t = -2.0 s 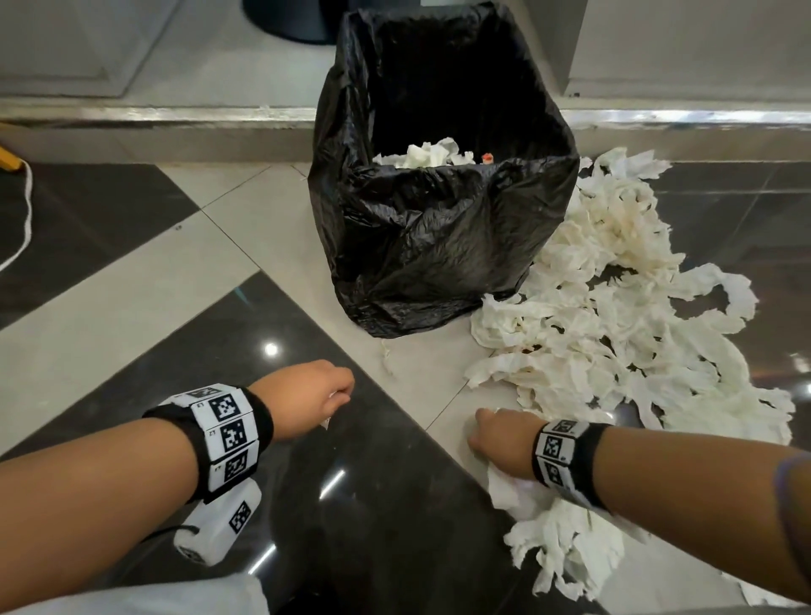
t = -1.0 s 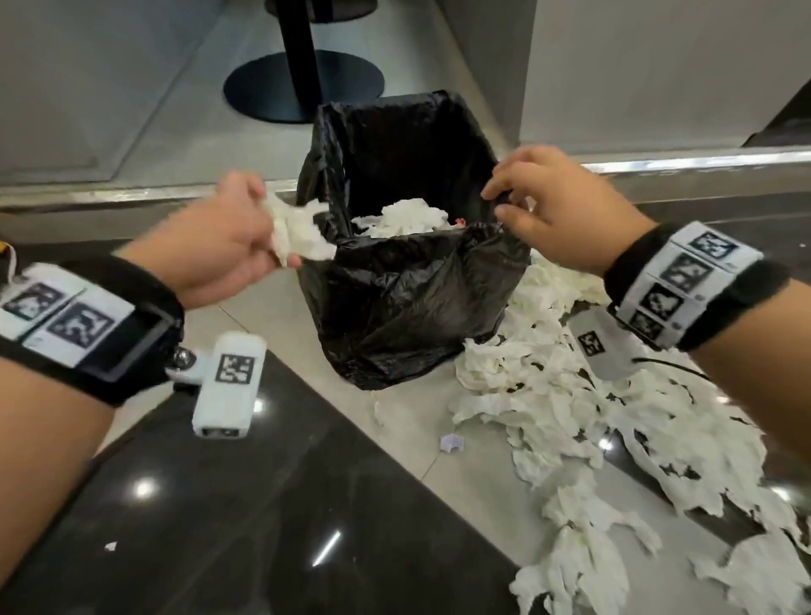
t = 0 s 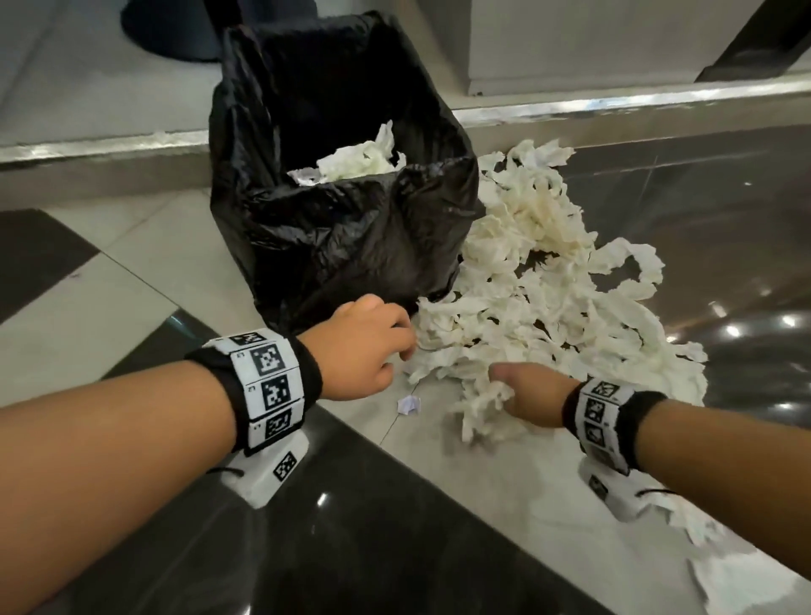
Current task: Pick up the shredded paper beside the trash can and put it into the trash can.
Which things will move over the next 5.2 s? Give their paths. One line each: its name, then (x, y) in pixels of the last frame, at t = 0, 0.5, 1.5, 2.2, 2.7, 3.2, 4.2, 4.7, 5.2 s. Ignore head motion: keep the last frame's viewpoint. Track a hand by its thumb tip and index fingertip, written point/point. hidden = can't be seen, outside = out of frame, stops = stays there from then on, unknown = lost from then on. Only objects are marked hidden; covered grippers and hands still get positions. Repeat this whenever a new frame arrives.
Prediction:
pile of shredded white paper: (551, 292) (562, 288) (568, 301) stops
clump of white paper shreds: (484, 403) (535, 369) (478, 335) (392, 117) (370, 142) (370, 142) hidden hidden hidden
small lilac paper scrap: (407, 404) (407, 404) (407, 404) (404, 406) (500, 207) hidden hidden hidden hidden
left hand: (395, 360)/(412, 353) (482, 397)/(491, 344) (430, 357)/(426, 358) (348, 112)/(343, 111) (337, 123)/(338, 85) (341, 109)/(350, 96) (476, 285)/(494, 288) (497, 302)/(501, 309) (465, 335)/(465, 342)
right hand: (507, 401)/(497, 400) (549, 304)/(565, 334) (516, 422)/(508, 412) (419, 407)/(395, 394) (488, 241)/(502, 238) (388, 64)/(404, 64) (756, 373)/(741, 377) (687, 339)/(685, 330) (749, 469)/(756, 433)

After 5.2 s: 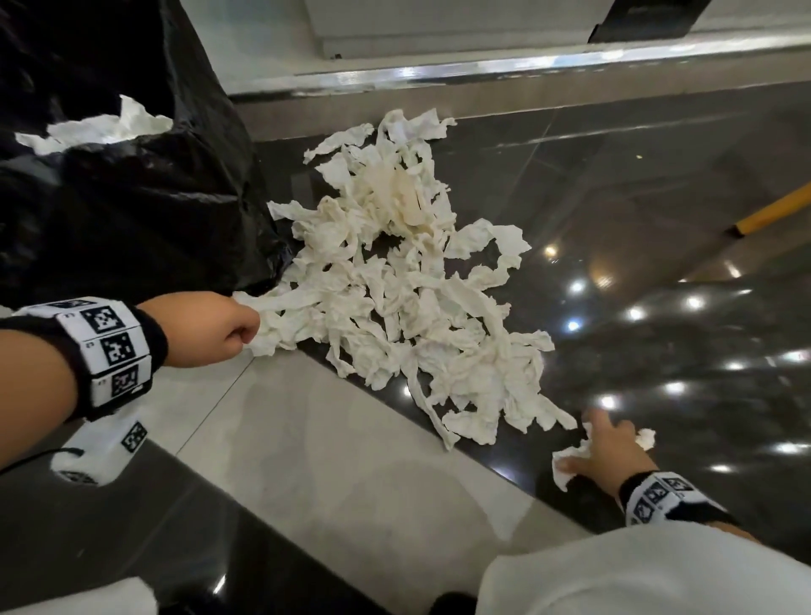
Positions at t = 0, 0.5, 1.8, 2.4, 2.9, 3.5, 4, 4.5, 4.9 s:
large bunch of white paper shreds: hidden hidden (445, 418) (370, 252) outside outside hidden hidden hidden
handful of white paper shreds: hidden hidden (295, 325) (250, 338) (236, 285) (153, 283) (36, 88) (36, 88) hidden
folded white paper strip: hidden hidden (274, 387) (274, 387) (274, 387) (274, 387) (274, 387) (281, 364) (282, 353)
left hand: (238, 336)/(244, 344) (199, 336)/(196, 343) (286, 312)/(302, 314) (232, 337)/(232, 341) (225, 301)/(222, 301) (187, 230)/(176, 242) (45, 32)/(28, 2) (272, 405)/(306, 392) (260, 342)/(272, 338)
right hand: (563, 465)/(582, 426) (483, 394)/(485, 364) (444, 406)/(407, 397) (379, 206)/(354, 210) outside outside (395, 268)/(374, 268) (420, 435)/(409, 421) (345, 351)/(339, 344)

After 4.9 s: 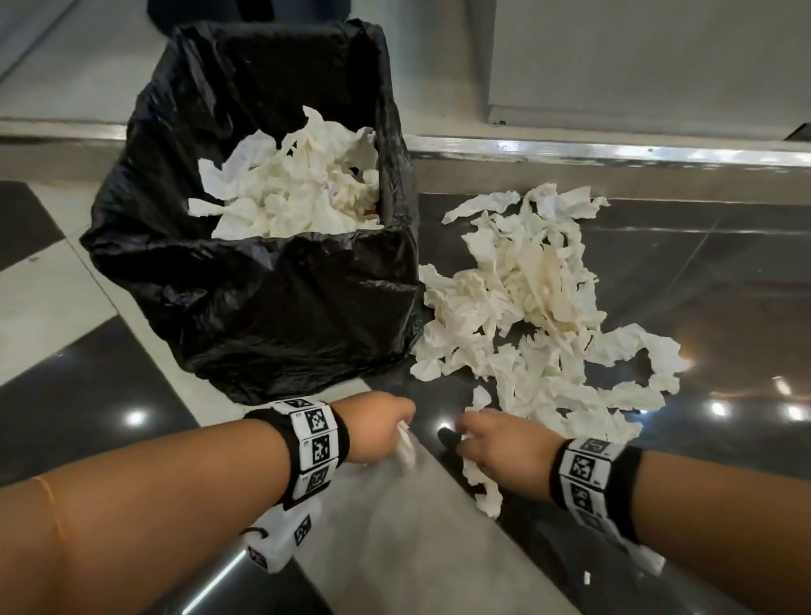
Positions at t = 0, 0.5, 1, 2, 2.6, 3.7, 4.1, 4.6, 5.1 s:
folded white paper strip: (404, 444) (335, 85) hidden hidden hidden hidden hidden hidden hidden
long white paper strip: (479, 463) (485, 357) hidden hidden hidden hidden hidden hidden hidden
small wad of white paper: hidden hidden hidden (464, 316) (450, 432) (286, 25) hidden hidden hidden
bunch of white paper strips: hidden hidden (584, 446) (620, 388) (557, 394) (591, 23) (255, 104) hidden hidden
left hand: (387, 430)/(402, 430) (384, 83)/(345, 82) (284, 150)/(261, 95) (483, 390)/(505, 338) (451, 398)/(451, 400) (317, 50)/(279, 12) (181, 72)/(190, 11) (465, 220)/(476, 216) (494, 294)/(485, 299)
right hand: (476, 463)/(466, 448) (476, 359)/(464, 358) (332, 131)/(309, 26) (612, 325)/(639, 367) (551, 398)/(536, 350) (536, 96)/(582, 46) (309, 87)/outside (680, 482)/(632, 375) (613, 365)/(593, 331)

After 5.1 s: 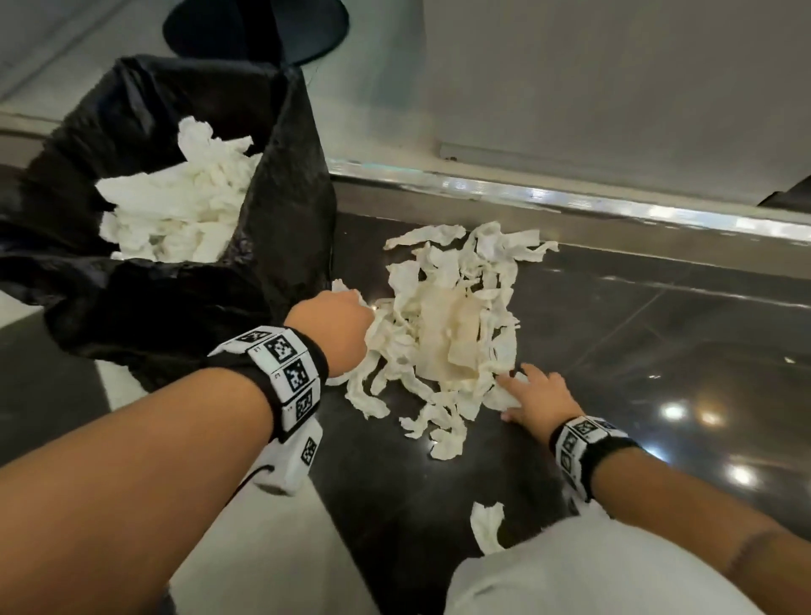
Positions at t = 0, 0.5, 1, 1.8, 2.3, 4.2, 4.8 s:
tangle of white paper strips: (507, 393) (528, 449) (535, 457) (513, 360) (457, 428) outside hidden
left hand: (359, 328)/(358, 331) (395, 404)/(404, 363) (368, 391)/(375, 380) (343, 448)/(370, 429) (344, 412)/(344, 395) (105, 37)/(111, 68) (257, 136)/(259, 144)
right hand: (505, 413)/(498, 375) (493, 439)/(507, 448) (513, 433)/(509, 429) (485, 363)/(476, 360) (445, 443)/(442, 433) outside (428, 307)/(423, 286)

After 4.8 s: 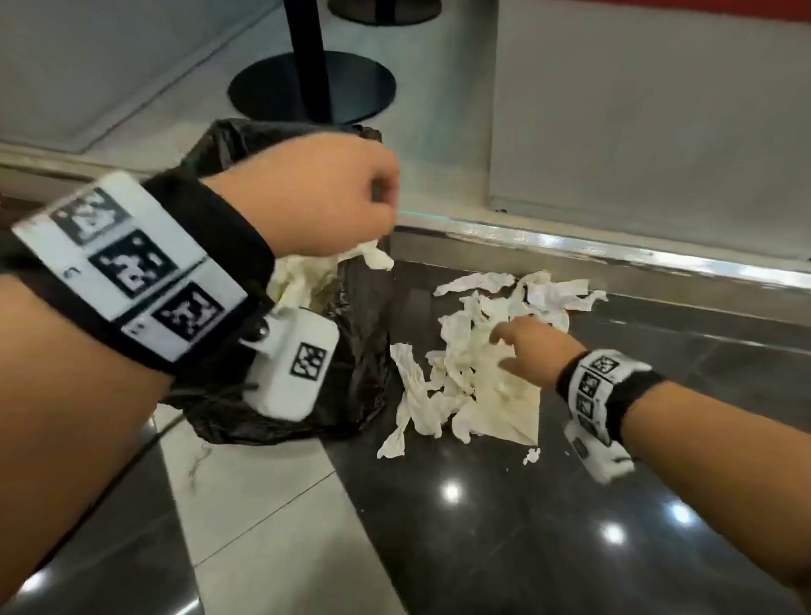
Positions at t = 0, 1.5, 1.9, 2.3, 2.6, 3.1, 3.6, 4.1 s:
twisted white paper shreds: (408, 399) (440, 414) (448, 474) (456, 423) (450, 406) (423, 165) hidden hidden
beige paper with white shreds: (504, 399) (573, 320) (559, 337) (514, 445) (511, 433) (497, 452) (483, 469) (430, 191)
left hand: (387, 201)/(385, 209) (432, 444)/(421, 443) (450, 495)/(449, 459) (442, 440)/(441, 435) (451, 402)/(438, 405) (448, 151)/(414, 149) (283, 302)/(268, 295) (265, 131)/(268, 134)
right hand: (499, 359)/(490, 337) (544, 328)/(551, 328) (519, 340)/(534, 345) (534, 456)/(504, 441) (507, 439)/(498, 422) (506, 454)/(491, 443) (490, 453)/(481, 445) (455, 225)/(430, 200)

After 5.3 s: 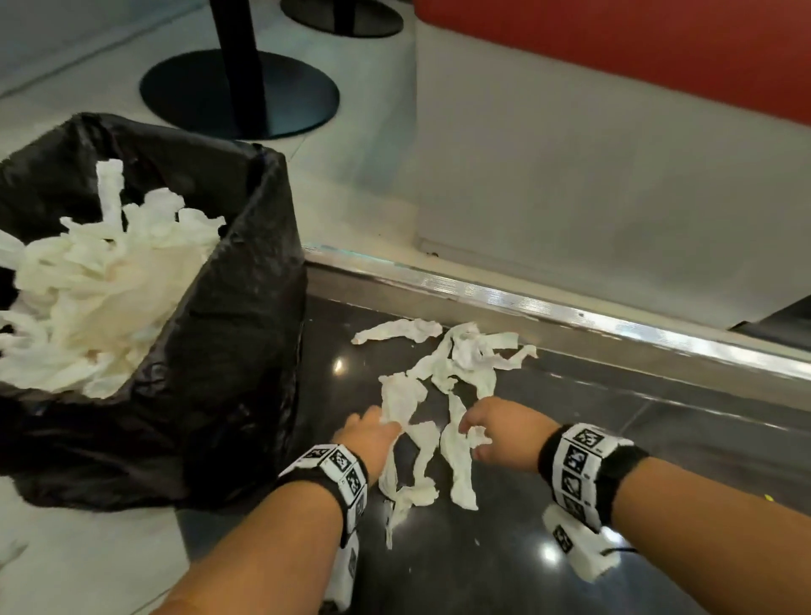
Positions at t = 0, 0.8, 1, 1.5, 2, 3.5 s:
left hand: (389, 456)/(399, 430) (374, 397)/(361, 391) (373, 527)/(365, 453) (366, 436)/(378, 427) (379, 424)/(351, 434) unknown
right hand: (473, 449)/(457, 428) (409, 396)/(429, 413) (422, 403)/(424, 400) (446, 419)/(451, 415) (432, 416)/(445, 399) unknown

